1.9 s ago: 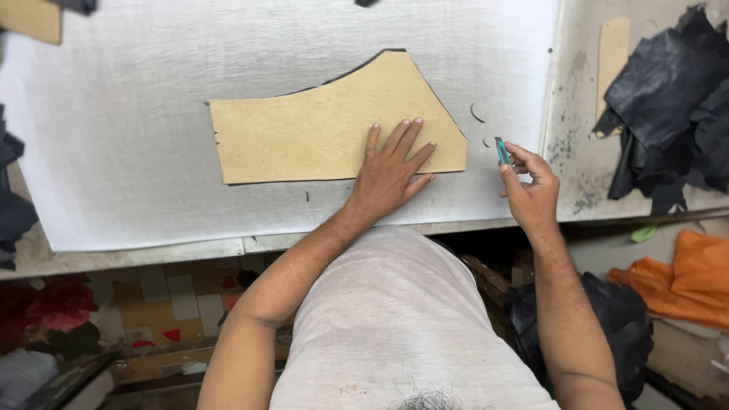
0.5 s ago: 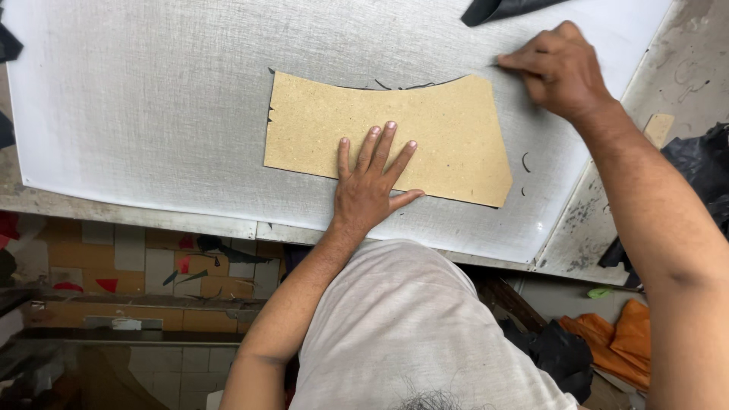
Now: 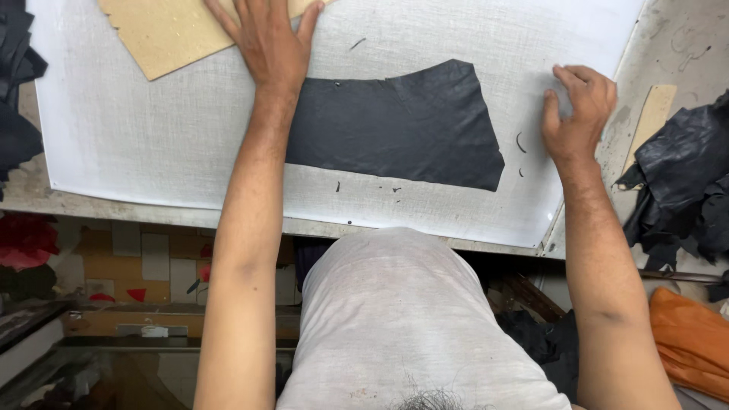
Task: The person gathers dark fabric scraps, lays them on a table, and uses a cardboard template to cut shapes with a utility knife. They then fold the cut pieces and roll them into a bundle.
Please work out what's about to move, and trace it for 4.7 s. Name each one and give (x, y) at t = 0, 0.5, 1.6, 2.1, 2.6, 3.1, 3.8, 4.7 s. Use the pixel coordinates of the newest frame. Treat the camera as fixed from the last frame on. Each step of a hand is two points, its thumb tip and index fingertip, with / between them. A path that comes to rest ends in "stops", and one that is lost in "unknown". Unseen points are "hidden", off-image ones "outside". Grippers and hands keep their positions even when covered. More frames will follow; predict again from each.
wide curved cardboard template: (199, 27) outside stops
teal utility knife: (540, 83) (592, 122) stops
curved dark leather panel: outside (507, 0) (422, 156) (471, 220) (412, 151) (413, 163) (405, 161) (177, 237)
left hand: (320, 7)/outside (288, 130)/(232, 91) (335, 172)/(319, 110) (360, 191)/(323, 156) (273, 173)/(294, 163) (354, 185)/(336, 135) (291, 126)/(244, 92) (161, 143)/(139, 116)
right hand: (553, 95)/(550, 73) (480, 2)/outside (482, 132)/(504, 96) (449, 150)/(459, 125) (460, 184)/(457, 167) (474, 193)/(465, 185) (461, 140)/(494, 112) (377, 150)/(371, 118)

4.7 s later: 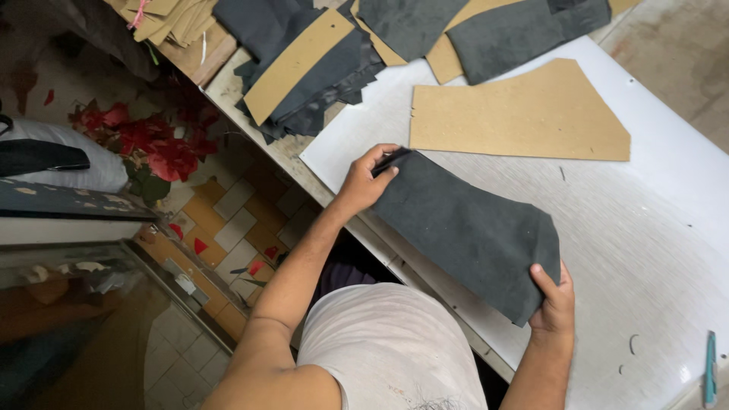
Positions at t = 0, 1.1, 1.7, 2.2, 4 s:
wide curved cardboard template: (526, 116) (526, 116) (526, 116) (555, 100) (565, 21)
curved dark leather panel: (469, 233) outside outside outside hidden
narrow cardboard template: (298, 65) (212, 4) outside (475, 117) (504, 24)
left hand: (395, 172)/(398, 151) (196, 73)/(199, 55) (322, 24)/(343, 8) (433, 133)/(443, 83) unknown
right hand: (534, 265)/(535, 242) (256, 127)/(253, 89) (524, 273)/(530, 270) (504, 261)/(512, 259) (541, 288)/(593, 296)

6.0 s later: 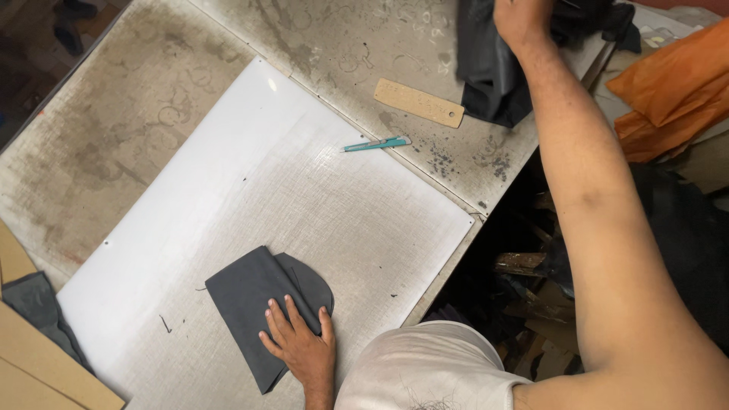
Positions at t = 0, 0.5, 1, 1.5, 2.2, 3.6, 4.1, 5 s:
long dark leather panel: (264, 310) (264, 305) (266, 305) (265, 307) (225, 336) (227, 334) (232, 335) (227, 332)
crumpled black leather scraps: hidden outside (340, 49) stops
small black leather scrap: hidden (506, 87) (506, 87) (459, 14) hidden hidden hidden hidden
left hand: (322, 311)/(286, 300) (321, 310)/(285, 299) (323, 309)/(287, 299) (308, 307)/(281, 293) (273, 349)/(259, 342) (308, 333)/(303, 332) (304, 332)/(302, 332) (289, 315)/(284, 314)

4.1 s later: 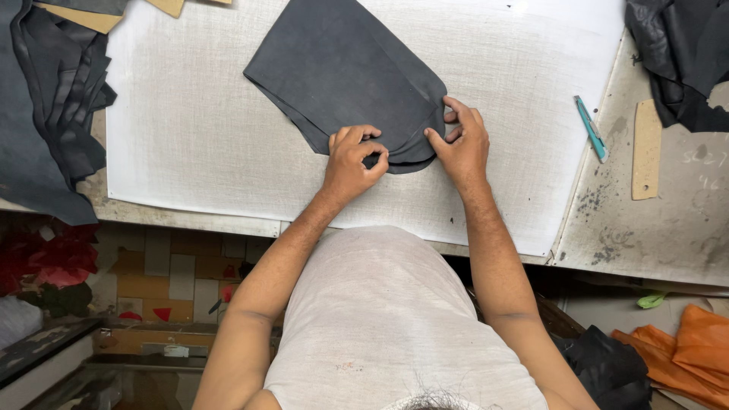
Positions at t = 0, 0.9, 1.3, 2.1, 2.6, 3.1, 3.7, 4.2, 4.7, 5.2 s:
long dark leather panel: (347, 85) (349, 78) (344, 78) (481, 28) (349, 13) (357, 70) (324, 90) (321, 94) (352, 30) (351, 36)
left hand: (385, 157)/(383, 154) (395, 133)/(391, 128) (396, 166)/(379, 137) (348, 157)/(348, 146) (331, 116)/(310, 85) (267, 178)/(248, 155) (245, 206)/(230, 198) (243, 194)/(228, 181) (271, 130)/(245, 111) (275, 169)/(225, 144)
right hand: (426, 134)/(444, 99) (416, 137)/(442, 94) (382, 149)/(380, 125) unknown

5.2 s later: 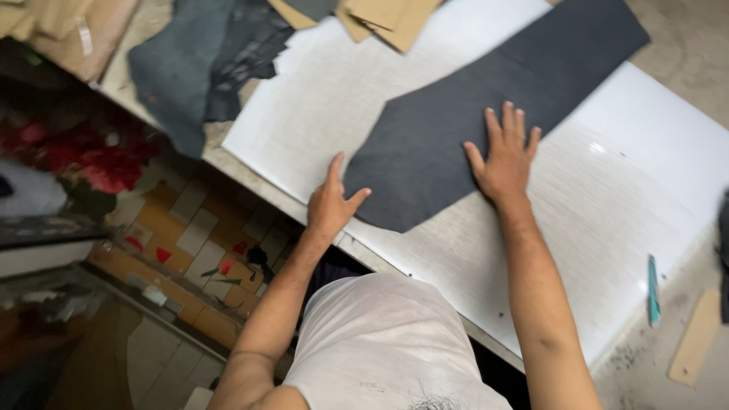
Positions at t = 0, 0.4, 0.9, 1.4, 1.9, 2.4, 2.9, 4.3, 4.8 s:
curved dark leather panel: (180, 68) (180, 68) (193, 39) (198, 37) (194, 18) (259, 52) hidden hidden hidden
stack of cut dark leather pieces: (245, 57) (245, 57) (264, 35) (264, 40) (259, 40) (372, 109) (421, 165) (414, 149) (414, 149)
left hand: (365, 190)/(335, 151) (152, 99)/(131, 95) (188, 80)/(168, 84) (192, 76)/(191, 71) (190, 57)/(180, 25) (307, 104)/(322, 111) (374, 128)/(400, 142) (331, 150)/(327, 146) (360, 179)/(352, 169)
right hand: (464, 143)/(489, 109) (399, 141)/(415, 100) (191, 107)/(186, 56) (222, 108)/(199, 58) (223, 60)/(227, 42) (439, 124)/(413, 95) (505, 243)/(505, 225) (367, 195)/(416, 171) (351, 211)/(408, 171)

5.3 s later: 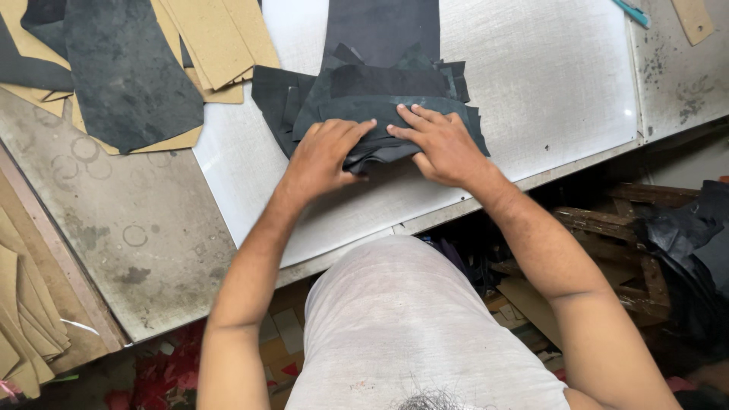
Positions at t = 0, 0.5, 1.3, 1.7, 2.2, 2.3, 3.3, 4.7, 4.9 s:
long dark leather panel: (384, 36) (383, 8) outside outside (401, 68) (399, 71) (415, 102) (437, 87) (424, 87)
stack of cut dark leather pieces: (370, 114) (387, 85) (378, 72) (378, 74) (377, 144) (375, 143) (385, 158) (412, 100) (395, 69)
left hand: (365, 167)/(368, 142) (361, 74)/(346, 87) (370, 99)/(370, 57) (377, 112)/(371, 51) (368, 174)/(371, 135) (374, 170)/(375, 118) (376, 187)/(384, 146) (419, 129)/(407, 104) (426, 115)/(412, 113)
right hand: (424, 159)/(394, 131) (393, 115)/(389, 77) (404, 113)/(402, 48) (394, 109)/(401, 68) (402, 175)/(407, 124) (403, 169)/(405, 118) (403, 194)/(411, 141) (418, 149)/(452, 82) (426, 139)/(451, 77)

